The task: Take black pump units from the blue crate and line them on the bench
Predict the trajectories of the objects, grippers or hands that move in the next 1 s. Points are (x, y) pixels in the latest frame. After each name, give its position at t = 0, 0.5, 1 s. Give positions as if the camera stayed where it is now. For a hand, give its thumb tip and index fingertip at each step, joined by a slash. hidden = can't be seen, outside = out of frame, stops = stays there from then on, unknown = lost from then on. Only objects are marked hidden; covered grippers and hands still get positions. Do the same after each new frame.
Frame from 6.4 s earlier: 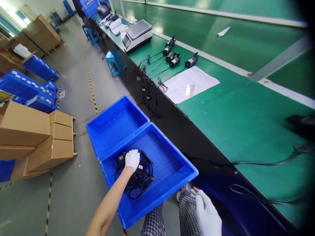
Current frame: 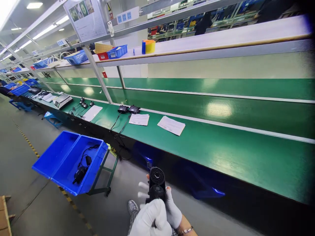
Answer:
black pump unit with cable: (157, 186) (161, 181) (166, 184)
right hand: (167, 186)/(146, 180) (170, 187)/(162, 183) (173, 195)/(171, 167)

